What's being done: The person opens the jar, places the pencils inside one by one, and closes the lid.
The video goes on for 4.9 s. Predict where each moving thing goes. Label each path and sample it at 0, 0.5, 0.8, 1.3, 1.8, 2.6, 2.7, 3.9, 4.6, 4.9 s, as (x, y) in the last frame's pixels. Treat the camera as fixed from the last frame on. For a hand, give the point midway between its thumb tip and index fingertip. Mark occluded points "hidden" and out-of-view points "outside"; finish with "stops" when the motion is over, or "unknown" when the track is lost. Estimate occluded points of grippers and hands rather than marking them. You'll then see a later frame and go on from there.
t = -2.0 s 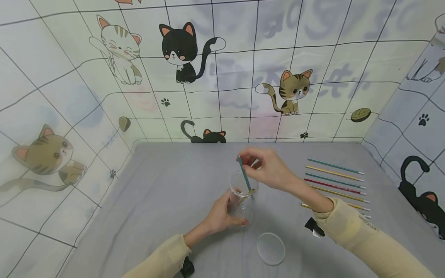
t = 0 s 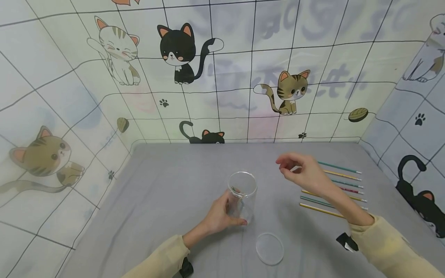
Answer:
right hand: (281, 168) (294, 176) (300, 181) (308, 189) (312, 196) (311, 202) (311, 203) (309, 207) (311, 204) (310, 198)

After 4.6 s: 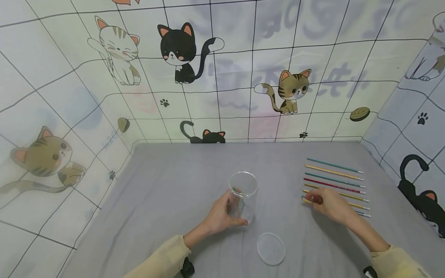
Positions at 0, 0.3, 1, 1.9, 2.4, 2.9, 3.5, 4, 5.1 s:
yellow pencil: (335, 212) (334, 209) (318, 190) (286, 165) (265, 158) (248, 154) (236, 151) (240, 165) (240, 177)
right hand: (312, 204) (312, 198) (296, 172) (268, 149) (247, 140) (232, 134) (226, 132) (231, 148) (234, 161)

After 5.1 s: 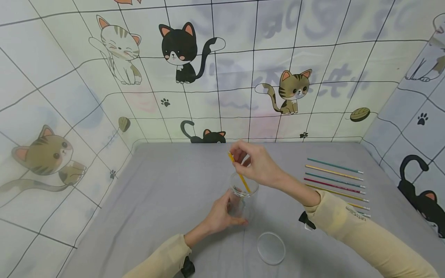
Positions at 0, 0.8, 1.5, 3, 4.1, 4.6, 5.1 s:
yellow pencil: (241, 177) (245, 188) (241, 193) stops
right hand: (235, 161) (241, 168) (236, 177) (286, 169) (317, 188) (315, 194) (313, 196)

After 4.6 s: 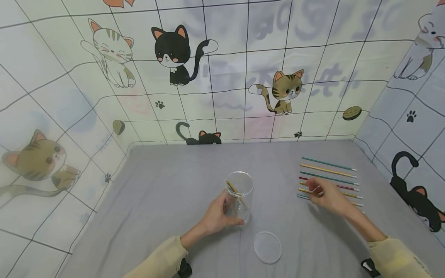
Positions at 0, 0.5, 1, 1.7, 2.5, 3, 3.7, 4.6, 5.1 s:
teal pencil: (330, 204) (330, 204) (330, 204) (331, 205) (322, 199) (299, 181) (272, 158) (236, 152) (236, 163)
right hand: (310, 192) (308, 195) (306, 197) (306, 200) (302, 183) (283, 161) (259, 135) (232, 127) (230, 140)

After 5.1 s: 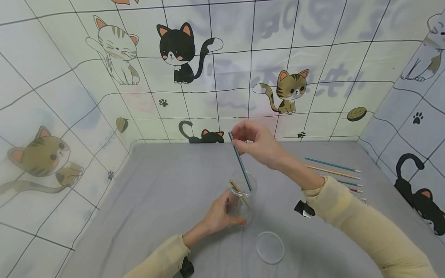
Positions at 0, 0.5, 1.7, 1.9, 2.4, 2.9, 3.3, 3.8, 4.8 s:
teal pencil: (241, 163) (241, 170) (240, 185) (243, 193) stops
right hand: (235, 140) (236, 149) (236, 160) (235, 161) (244, 157) (265, 159) (279, 164) (296, 172) (311, 181)

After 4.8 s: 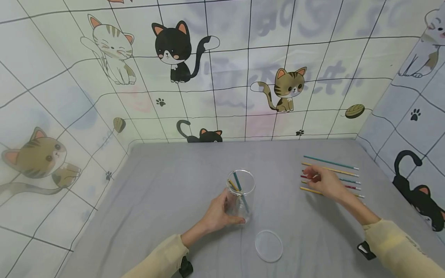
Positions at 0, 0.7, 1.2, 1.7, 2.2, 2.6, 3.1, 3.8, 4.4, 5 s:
yellow pencil: (320, 193) (320, 193) (320, 193) (320, 193) (331, 196) (332, 196) (328, 194) (300, 166) (275, 153) (250, 143)
right hand: (309, 179) (310, 185) (312, 188) (311, 190) (311, 192) (311, 186) (308, 173) (286, 143) (265, 126) (249, 116)

